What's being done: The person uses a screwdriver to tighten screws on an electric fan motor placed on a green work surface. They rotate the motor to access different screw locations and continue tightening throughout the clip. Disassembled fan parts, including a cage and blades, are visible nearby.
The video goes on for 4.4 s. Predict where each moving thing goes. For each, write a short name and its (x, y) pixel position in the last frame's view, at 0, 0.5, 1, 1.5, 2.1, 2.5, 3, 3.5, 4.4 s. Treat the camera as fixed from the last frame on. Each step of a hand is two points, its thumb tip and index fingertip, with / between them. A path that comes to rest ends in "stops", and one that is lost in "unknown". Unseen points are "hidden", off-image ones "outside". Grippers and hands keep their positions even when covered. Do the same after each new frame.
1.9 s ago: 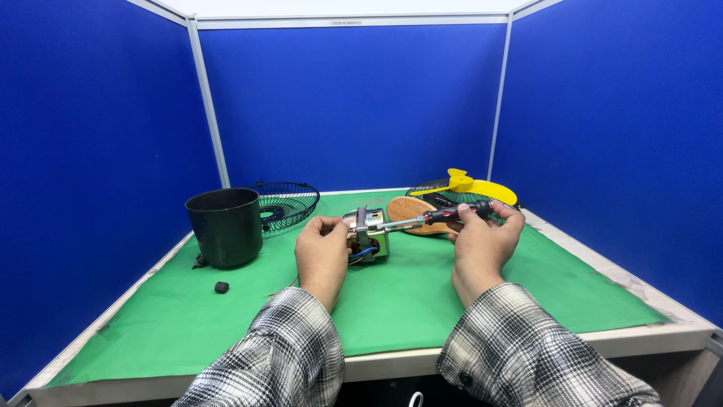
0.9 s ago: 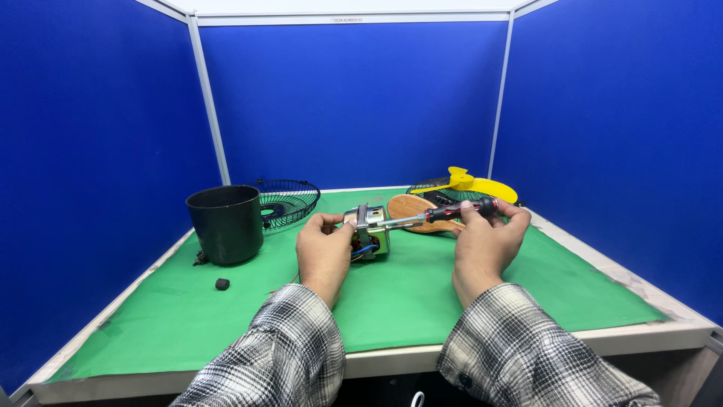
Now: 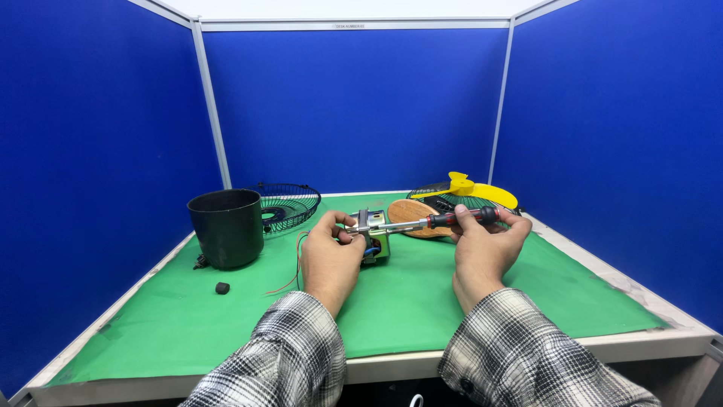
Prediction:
black and red screwdriver: (439, 220) (439, 222) (438, 222) (437, 221) (437, 220) (447, 217) (438, 232) (412, 247) hidden
metal fan motor with wires: (368, 236) (367, 239) (366, 239) (366, 240) (367, 239) (364, 237) (368, 235) (371, 252) (371, 252)
black plastic motor housing: (227, 230) (227, 230) (227, 230) (227, 230) (227, 230) (227, 230) (227, 230) (227, 230) (365, 206)
left hand: (360, 241)/(351, 230) (360, 239)/(352, 235) (360, 240)/(352, 239) (359, 240)/(349, 241) (359, 240)/(351, 241) (356, 237)/(344, 232) (390, 238)/(353, 240) (298, 202)/(254, 185) (304, 200)/(323, 225)
right hand: (462, 207)/(497, 213) (463, 206)/(496, 211) (459, 207)/(496, 213) (459, 206)/(497, 213) (458, 206)/(497, 212) (474, 205)/(514, 214) (452, 224)/(476, 217) (429, 244)/(422, 234) (393, 214)/(408, 189)

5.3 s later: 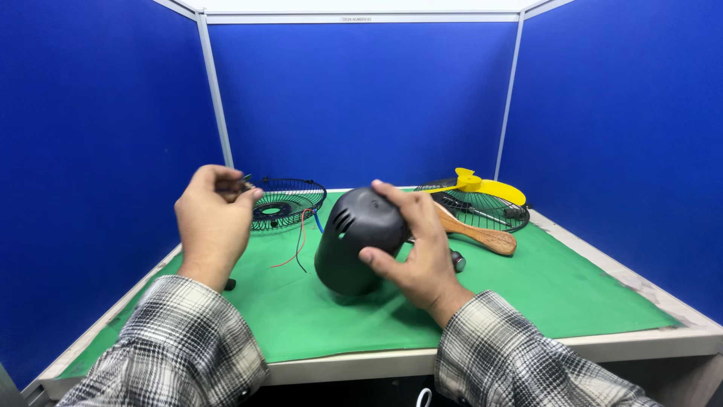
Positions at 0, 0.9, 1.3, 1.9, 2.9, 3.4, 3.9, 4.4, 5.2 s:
black plastic motor housing: (359, 242) (364, 258) stops
small black knob with bolt: (242, 185) (391, 203) (391, 202) (387, 196) (387, 196) (389, 197) (391, 195) stops
left hand: (255, 194)/(237, 181) (393, 213)/(386, 198) (385, 206)/(381, 198) (379, 197)/(377, 196) (385, 201)/(374, 193) (386, 195)/(373, 193) stops
right hand: (363, 254)/(377, 185) (405, 199)/(392, 203) (401, 196)/(386, 198) (394, 189)/(385, 192) (401, 185)/(387, 186) (410, 188)/(393, 187) (403, 181)/(392, 182) (405, 185)/(397, 177) (405, 183)/(398, 176)

